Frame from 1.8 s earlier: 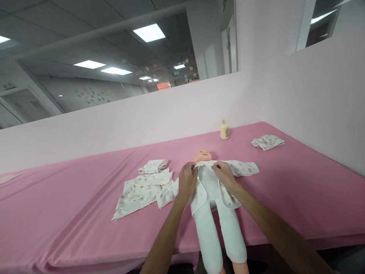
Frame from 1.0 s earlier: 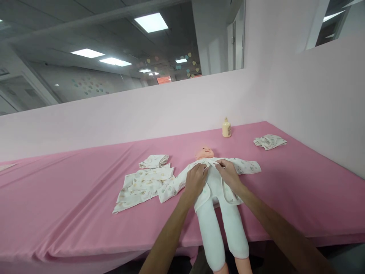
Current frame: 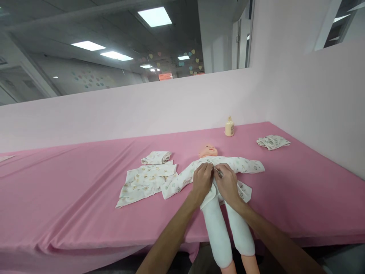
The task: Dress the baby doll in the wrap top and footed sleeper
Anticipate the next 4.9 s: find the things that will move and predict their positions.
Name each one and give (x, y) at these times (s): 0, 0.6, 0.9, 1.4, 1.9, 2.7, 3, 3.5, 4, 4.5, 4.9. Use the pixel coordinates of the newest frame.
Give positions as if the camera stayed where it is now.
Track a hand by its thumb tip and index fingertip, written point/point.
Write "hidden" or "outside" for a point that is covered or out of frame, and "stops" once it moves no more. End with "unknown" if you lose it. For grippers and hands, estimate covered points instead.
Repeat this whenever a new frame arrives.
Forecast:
left hand: (208, 171)/(213, 172) (212, 166)/(214, 171) (212, 165)/(214, 171) (207, 176)/(209, 170) (198, 175)/(207, 168) (204, 176)/(199, 182) (197, 180)/(198, 183) (203, 179)/(207, 179) (210, 185)/(212, 187) (212, 187)/(215, 189) (211, 188)/(217, 189)
right hand: (217, 171)/(212, 171) (218, 173)/(209, 172) (216, 173)/(214, 167) (224, 181)/(217, 177) (226, 180)/(223, 183) (225, 181)/(222, 184) (224, 181)/(223, 185) (227, 174)/(225, 180) (231, 183)/(228, 190) (225, 183)/(220, 183) (224, 189)/(215, 187)

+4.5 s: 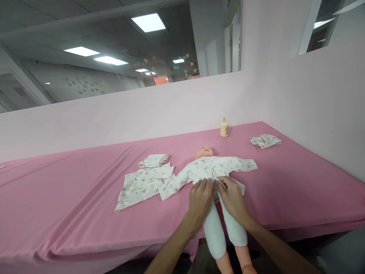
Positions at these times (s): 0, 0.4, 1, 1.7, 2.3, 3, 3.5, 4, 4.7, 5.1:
white printed baby pants: (266, 141) (266, 141) (266, 141) (266, 141) (266, 141) (266, 141) (266, 141) (266, 141) (266, 139) (273, 129)
left hand: (207, 186)/(211, 188) (207, 187)/(212, 188) (210, 182)/(208, 191) (209, 184)/(210, 192) (204, 201)/(207, 200) (191, 194)/(193, 196) (192, 178)/(191, 182) (193, 194)/(192, 186) (182, 193)/(187, 187) (195, 178)/(193, 175)
right hand: (219, 181)/(214, 182) (218, 187)/(210, 186) (218, 189)/(212, 182) (220, 192)/(213, 186) (231, 201)/(224, 203) (238, 190)/(237, 196) (226, 163)/(225, 166) (259, 147)/(262, 146) (266, 145)/(262, 145) (278, 123)/(275, 121)

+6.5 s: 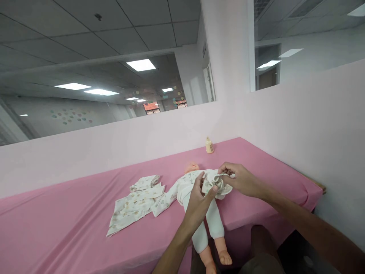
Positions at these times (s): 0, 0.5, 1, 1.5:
white printed baby pants: (216, 183) (240, 190) (224, 178) (217, 174)
left hand: (215, 184)/(205, 172) (233, 196)/(216, 168) (219, 172)/(210, 153) (188, 150)/(192, 152)
right hand: (222, 177)/(219, 178) (219, 150)/(215, 148) (211, 141)/(209, 140) (238, 148)/(237, 147)

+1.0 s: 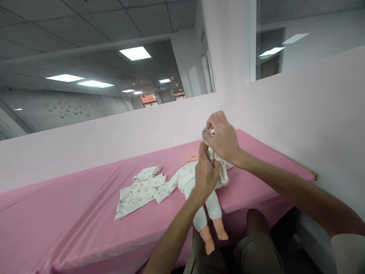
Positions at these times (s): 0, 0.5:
left hand: (216, 161)/(208, 144) (187, 141)/(191, 142)
right hand: (209, 131)/(206, 130) (235, 139)/(234, 137)

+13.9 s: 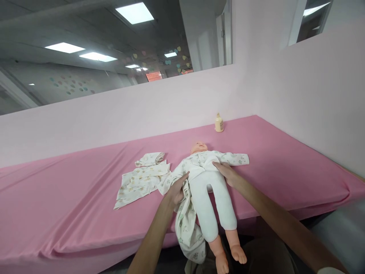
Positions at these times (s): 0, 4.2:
white printed wrap top: (204, 163) (205, 149)
white printed baby pants: (188, 225) (195, 214)
left hand: (192, 174)/(194, 172) (196, 204)/(195, 193)

